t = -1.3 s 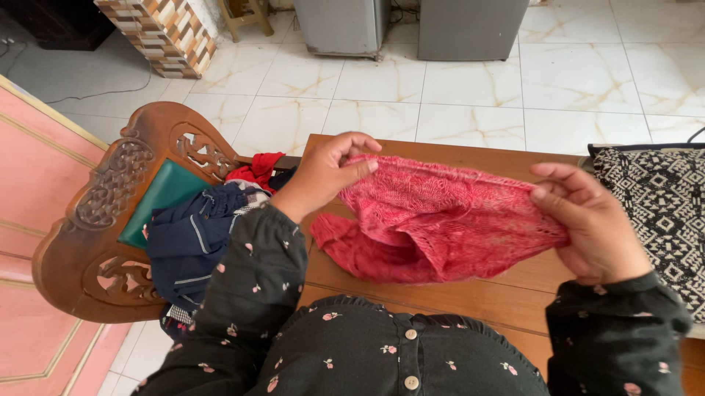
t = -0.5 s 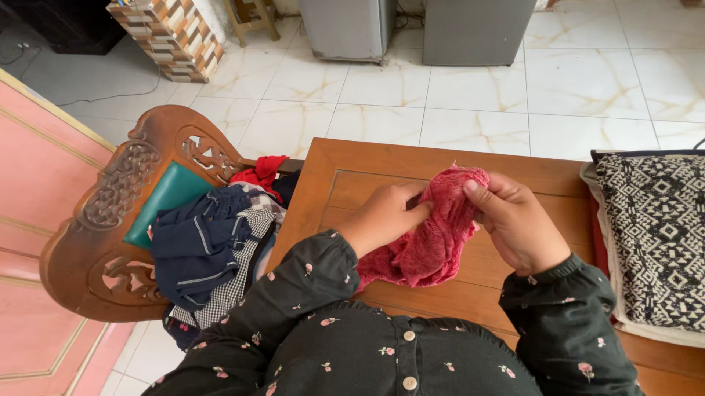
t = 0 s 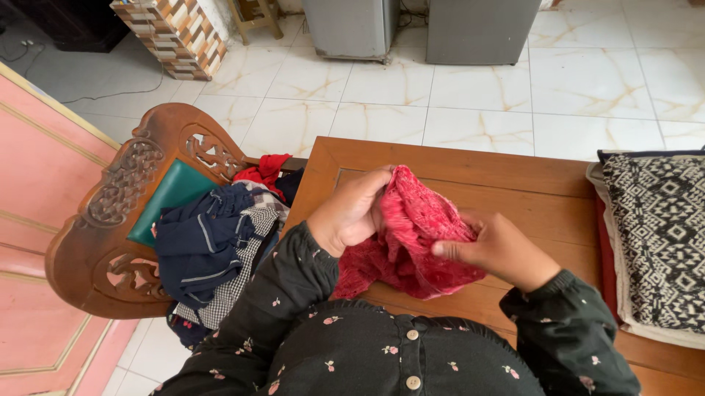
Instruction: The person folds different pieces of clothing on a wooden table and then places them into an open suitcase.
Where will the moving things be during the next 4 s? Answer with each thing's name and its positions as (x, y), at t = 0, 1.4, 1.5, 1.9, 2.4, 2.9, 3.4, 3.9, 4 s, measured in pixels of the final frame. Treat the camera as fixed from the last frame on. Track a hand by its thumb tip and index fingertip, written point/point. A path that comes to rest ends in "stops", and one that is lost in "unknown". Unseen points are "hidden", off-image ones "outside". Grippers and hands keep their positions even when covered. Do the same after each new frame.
red lace-knit sweater: (416, 236) (443, 197) (438, 213) (425, 239) (431, 233) (435, 238) (419, 232) (414, 244) (410, 248)
left hand: (392, 174)/(407, 176) (395, 122)/(406, 118) (399, 160)/(425, 156) (396, 190)/(410, 190) (396, 195)/(410, 193) (402, 214)/(413, 210) (382, 197)/(406, 192) (380, 204)/(414, 207) (380, 196)/(408, 203)
right hand: (449, 226)/(443, 222) (489, 152)/(481, 137) (501, 158)/(479, 148) (440, 231)/(436, 218) (464, 208)/(445, 191) (477, 203)/(456, 191) (455, 219)/(437, 200) (440, 226)/(426, 206) (428, 239)/(418, 209)

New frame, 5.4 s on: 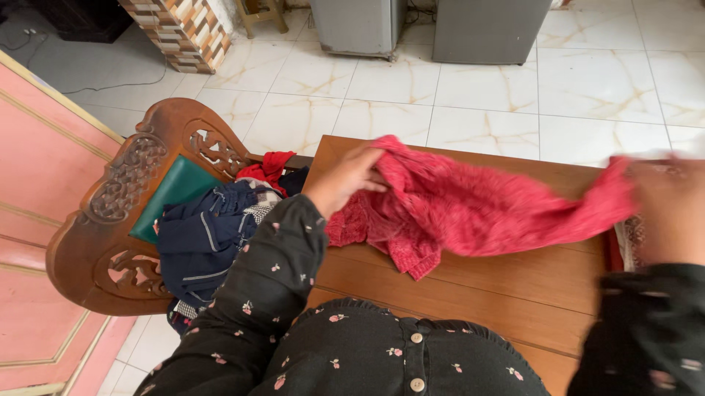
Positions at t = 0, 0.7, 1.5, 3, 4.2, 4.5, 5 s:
red lace-knit sweater: (457, 207) (453, 213) (437, 249) (472, 252) (457, 255) (465, 255) (460, 258)
left hand: (380, 149)/(393, 152) (369, 160)/(364, 164) (407, 208)/(416, 199) (444, 195)/(461, 195) (418, 211)/(428, 207) (423, 205)/(445, 201) (423, 215)/(441, 210)
right hand: (579, 178)/(621, 142) (538, 179)/(528, 175) (476, 189)/(466, 194) (514, 229)/(503, 211) (506, 230)/(484, 211) (500, 226)/(486, 217) (486, 250)/(475, 229)

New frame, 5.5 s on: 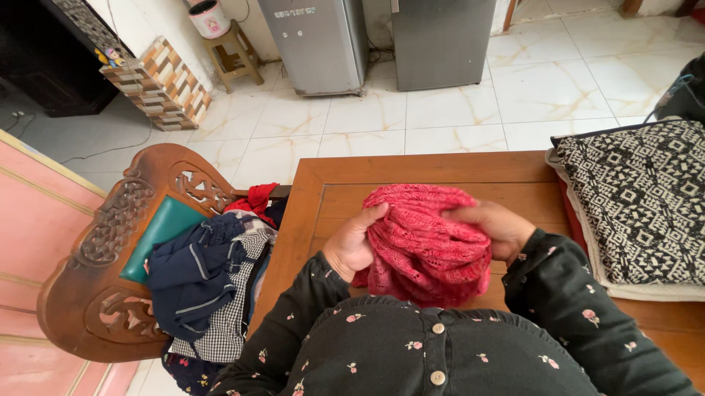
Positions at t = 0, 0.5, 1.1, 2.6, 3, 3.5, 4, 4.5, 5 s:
red lace-knit sweater: (425, 240) (421, 245) (416, 223) (392, 226) (417, 211) (423, 234) (420, 234) (430, 236) (432, 231)
left hand: (390, 212)/(405, 213) (393, 208)/(415, 198) (342, 210)/(344, 212) (430, 232)/(422, 229) (297, 192)/(298, 182) (353, 237)/(346, 229) (391, 231)/(390, 228) (407, 241)/(408, 237) (350, 181)/(346, 181)
right hand: (446, 212)/(430, 207) (424, 206)/(429, 198) (646, 79)/(638, 72) (447, 221)/(449, 221) (542, 178)/(540, 186) (482, 229)/(493, 209) (436, 235)/(434, 217) (451, 256)/(446, 251) (521, 238)/(519, 228)

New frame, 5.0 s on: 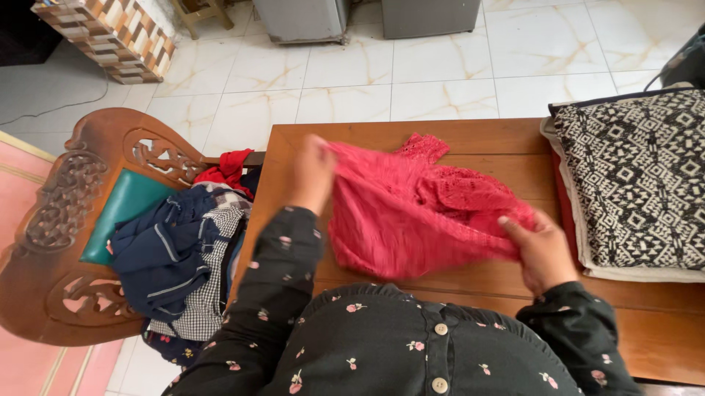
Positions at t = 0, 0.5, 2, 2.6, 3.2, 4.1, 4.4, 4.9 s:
red lace-knit sweater: (416, 211) (402, 214) outside (393, 192) (408, 191) (402, 193) (413, 206) (419, 206)
left hand: (326, 155)/(321, 154) (283, 226)/(284, 217) outside (290, 284)/(302, 270) (363, 252)/(368, 245) (322, 277)/(291, 246) (309, 280)/(287, 269) (293, 318)/(301, 315)
right hand: (512, 220)/(510, 209) (536, 231)/(536, 228) (559, 20)/(556, 17) (543, 216)/(539, 212) (526, 218)/(521, 212) (425, 275)/(423, 247) (505, 276)/(501, 260) (497, 300)/(492, 274)

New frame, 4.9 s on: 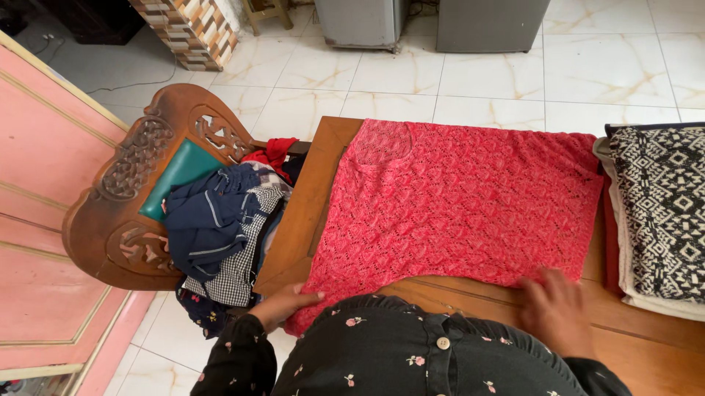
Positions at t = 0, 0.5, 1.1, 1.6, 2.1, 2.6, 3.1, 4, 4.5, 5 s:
red lace-knit sweater: (457, 204) (470, 203) (469, 184) (472, 174) (467, 172) (451, 207) (419, 203) (444, 209) (451, 212) (453, 197)
left hand: (321, 292)/(327, 292) (296, 250)/(314, 248) (301, 160)/(324, 168) (388, 199)/(385, 171) (342, 202)/(351, 193) (338, 247)/(345, 233) (348, 216)/(338, 207) (326, 252)/(326, 242) (331, 240)/(330, 237) (361, 166)/(343, 160)
right hand: (526, 306)/(523, 279) (529, 275)/(527, 271) (584, 244)/(572, 238) (521, 240)/(509, 208) (543, 230)/(525, 213) (521, 259)/(509, 242) (370, 140)/(377, 139) (478, 247)/(481, 227) (500, 255)/(502, 230) (478, 223)/(478, 203)

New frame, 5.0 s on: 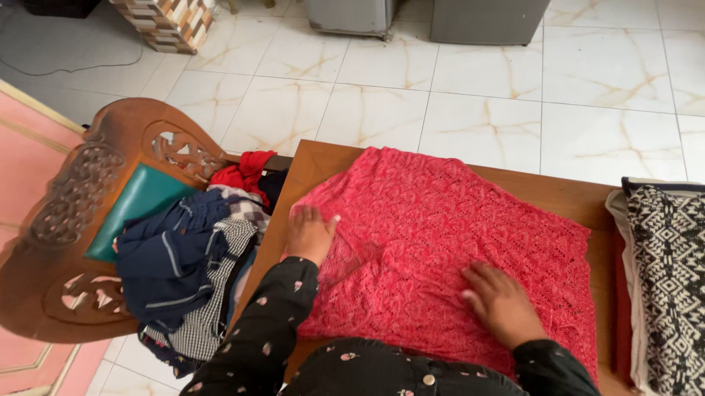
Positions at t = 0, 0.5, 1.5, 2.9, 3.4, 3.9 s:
red lace-knit sweater: (441, 259) (433, 267) (421, 295) (423, 308) (407, 301) (460, 327)
left hand: (337, 215)/(318, 204) (340, 159)/(335, 164) (339, 251)/(328, 236) (402, 344)/(391, 334) (391, 321)/(378, 276) (378, 288)/(392, 274)
right hand: (468, 294)/(468, 268) (537, 216)/(543, 214) (489, 255)/(481, 242) (495, 326)/(490, 293) (494, 311)/(544, 290) (514, 317)/(539, 266)

